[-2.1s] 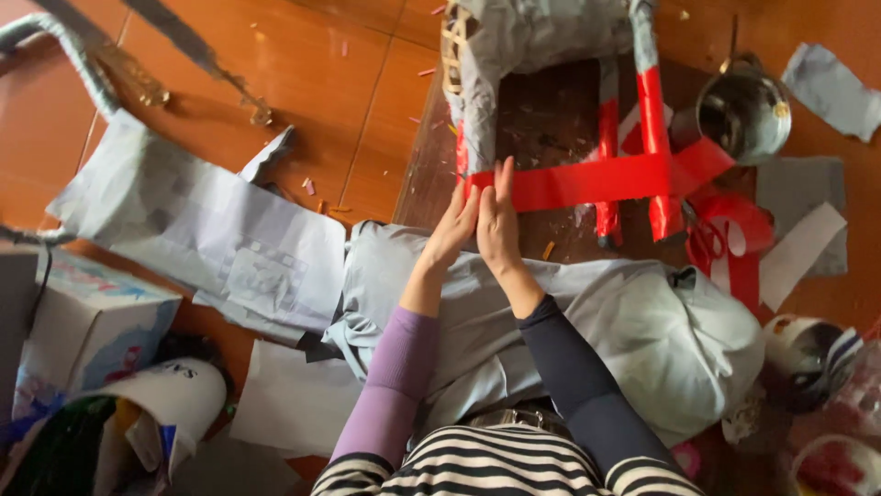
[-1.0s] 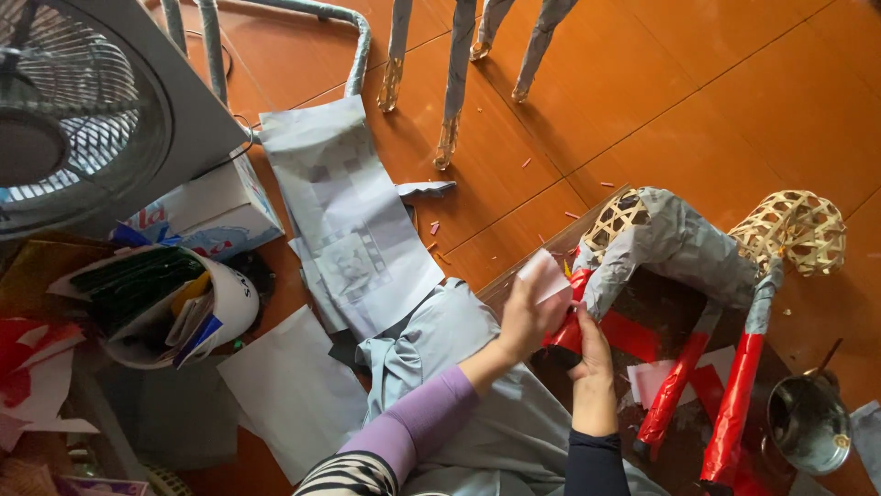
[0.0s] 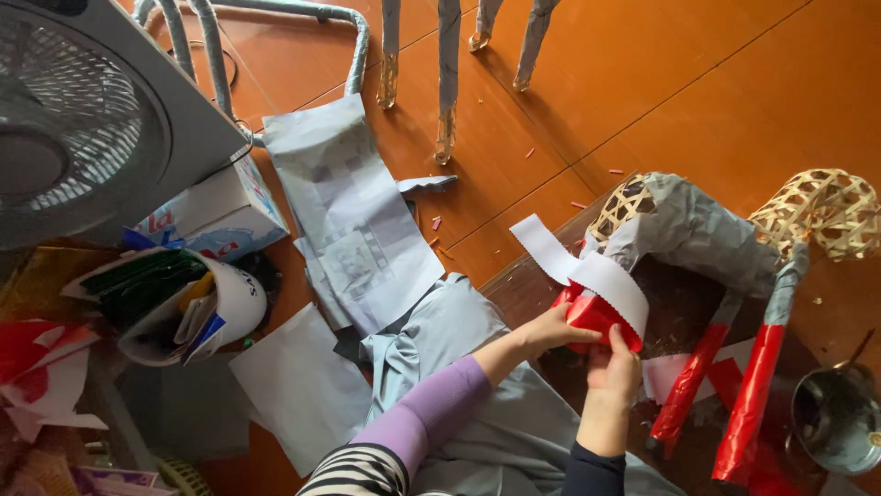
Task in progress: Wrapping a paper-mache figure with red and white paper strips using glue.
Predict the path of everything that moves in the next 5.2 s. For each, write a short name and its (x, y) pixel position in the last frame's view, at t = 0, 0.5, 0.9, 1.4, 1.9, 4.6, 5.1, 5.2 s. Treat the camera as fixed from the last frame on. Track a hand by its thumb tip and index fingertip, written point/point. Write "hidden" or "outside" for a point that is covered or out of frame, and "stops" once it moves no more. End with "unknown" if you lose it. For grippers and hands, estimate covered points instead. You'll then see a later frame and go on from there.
red paper strip with white back: (603, 287) (642, 328) (636, 341) (634, 340) (597, 315) (612, 289) stops
left hand: (599, 332)/(596, 315) (600, 334)/(595, 321) (598, 337)/(587, 321) (596, 335)/(598, 315) (608, 353)/(594, 289) (623, 333)/(611, 309) stops
right hand: (623, 325)/(623, 317) (651, 375)/(640, 375) (625, 367)/(609, 362) (579, 299)/(590, 302) (607, 304)/(594, 295) unknown

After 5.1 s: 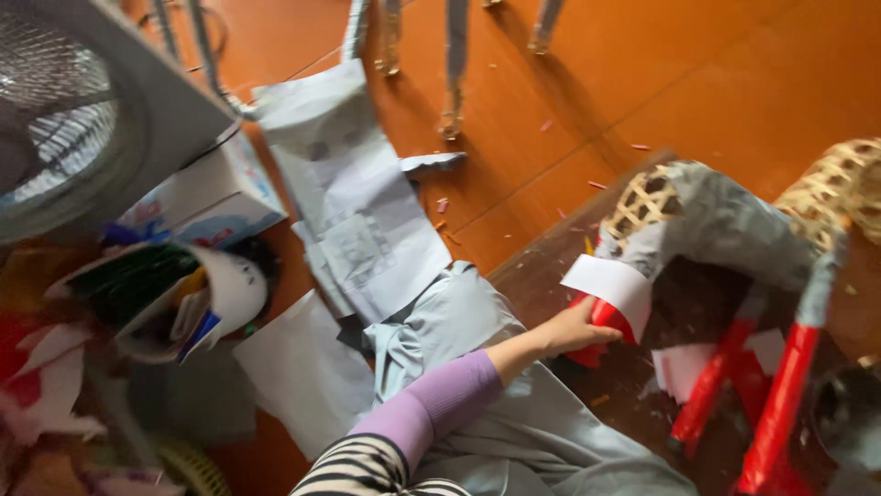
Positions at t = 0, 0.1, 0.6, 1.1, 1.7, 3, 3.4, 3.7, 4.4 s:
red paper strip with white back: (610, 289) (612, 291) (624, 287) (638, 308) (609, 293) (612, 282) (614, 285) (644, 330) (595, 294)
left hand: (618, 334)/(608, 302) (618, 334)/(607, 303) (618, 311)/(611, 303) (628, 325)/(626, 315) (619, 331)/(612, 318) (622, 345)/(612, 299) (622, 330)/(613, 299) (613, 327)/(595, 285) (615, 319)/(590, 262)

